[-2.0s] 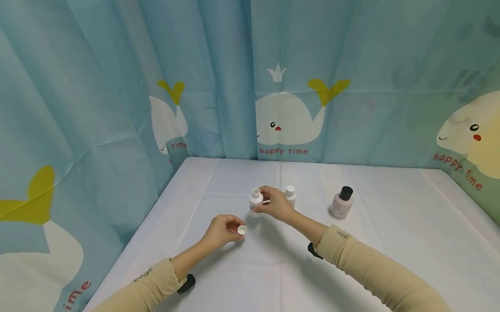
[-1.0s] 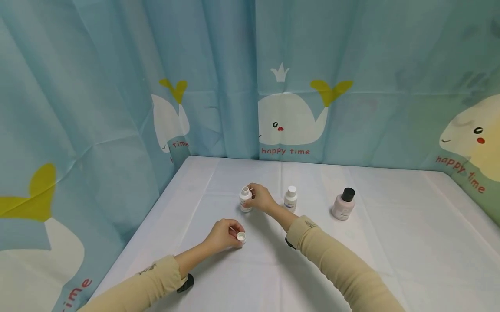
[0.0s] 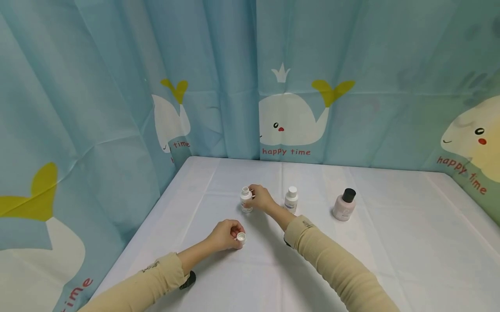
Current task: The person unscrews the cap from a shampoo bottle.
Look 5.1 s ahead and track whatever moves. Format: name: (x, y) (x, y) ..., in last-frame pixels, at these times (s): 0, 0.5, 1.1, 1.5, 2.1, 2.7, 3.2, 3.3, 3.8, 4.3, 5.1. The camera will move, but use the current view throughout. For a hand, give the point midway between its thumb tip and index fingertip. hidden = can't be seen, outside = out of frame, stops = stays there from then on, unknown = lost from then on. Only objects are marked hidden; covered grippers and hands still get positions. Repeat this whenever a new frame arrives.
left hand: (241, 243) (244, 240) (244, 242) (246, 240) (244, 232) (261, 218) (277, 205) (280, 201) (287, 191) (293, 189) (298, 194)
right hand: (244, 200) (248, 200) (256, 205) (263, 219) (281, 229) (303, 230) (311, 222) (312, 218) (308, 209) (299, 203) (289, 203)

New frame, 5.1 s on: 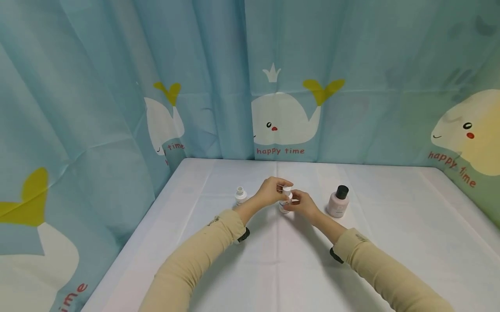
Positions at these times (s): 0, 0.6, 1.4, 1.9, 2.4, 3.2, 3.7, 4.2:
small white bottle with blue-striped label: (286, 202) (286, 201) (291, 195) (294, 199) (295, 202) (294, 209) (295, 207) (296, 202)
left hand: (292, 192) (291, 188) (294, 182) (293, 180) (290, 186) (290, 188) (290, 188) (292, 184)

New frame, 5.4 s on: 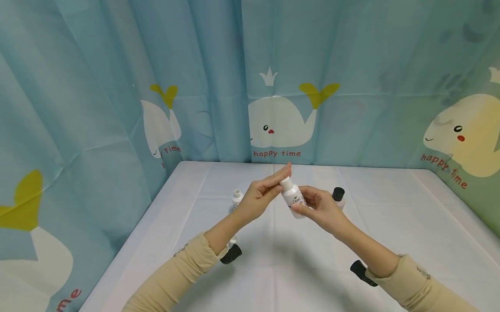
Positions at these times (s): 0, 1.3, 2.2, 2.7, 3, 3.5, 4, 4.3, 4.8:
left hand: (287, 179) (285, 184) (289, 174) (284, 179) (284, 184) (285, 188) (284, 193) (284, 190) (283, 182)

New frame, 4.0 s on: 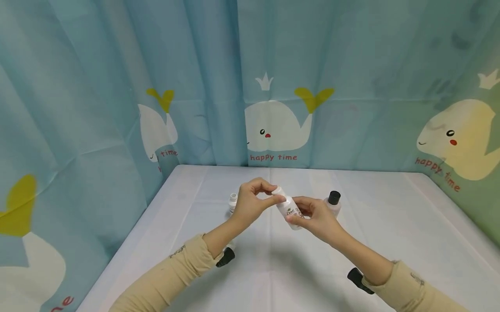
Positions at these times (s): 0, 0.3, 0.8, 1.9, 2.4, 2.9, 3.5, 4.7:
left hand: (280, 196) (281, 193) (279, 185) (282, 193) (282, 186) (277, 179) (282, 192) (283, 188)

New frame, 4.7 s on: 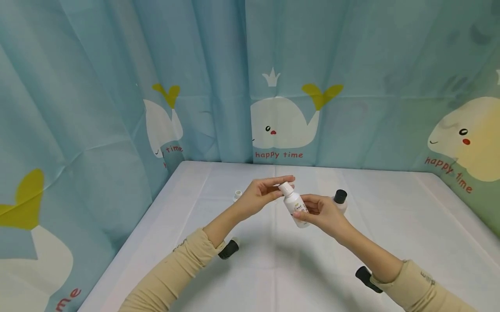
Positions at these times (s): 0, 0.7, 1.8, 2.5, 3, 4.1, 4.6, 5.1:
white bottle cap: (286, 188) (285, 188) (285, 189) (282, 191) (282, 197) (284, 216) (288, 229) (289, 238)
left hand: (289, 186) (288, 185) (285, 187) (284, 193) (286, 198) (286, 219) (290, 233) (291, 242)

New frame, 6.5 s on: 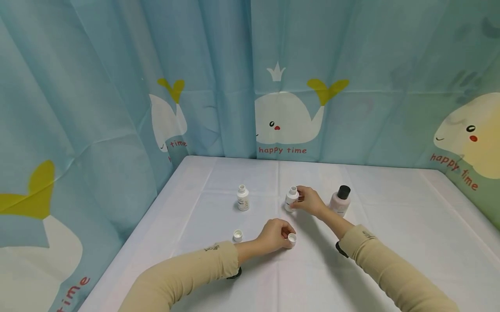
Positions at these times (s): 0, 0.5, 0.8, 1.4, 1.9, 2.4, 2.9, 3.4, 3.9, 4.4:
left hand: (293, 242) (293, 243) (294, 243) (296, 240) (292, 230) (293, 222) (297, 216) (307, 212) (319, 203) (332, 194)
right hand: (290, 199) (290, 199) (290, 201) (294, 203) (298, 206) (306, 208) (317, 214) (326, 219) (334, 223) (339, 220)

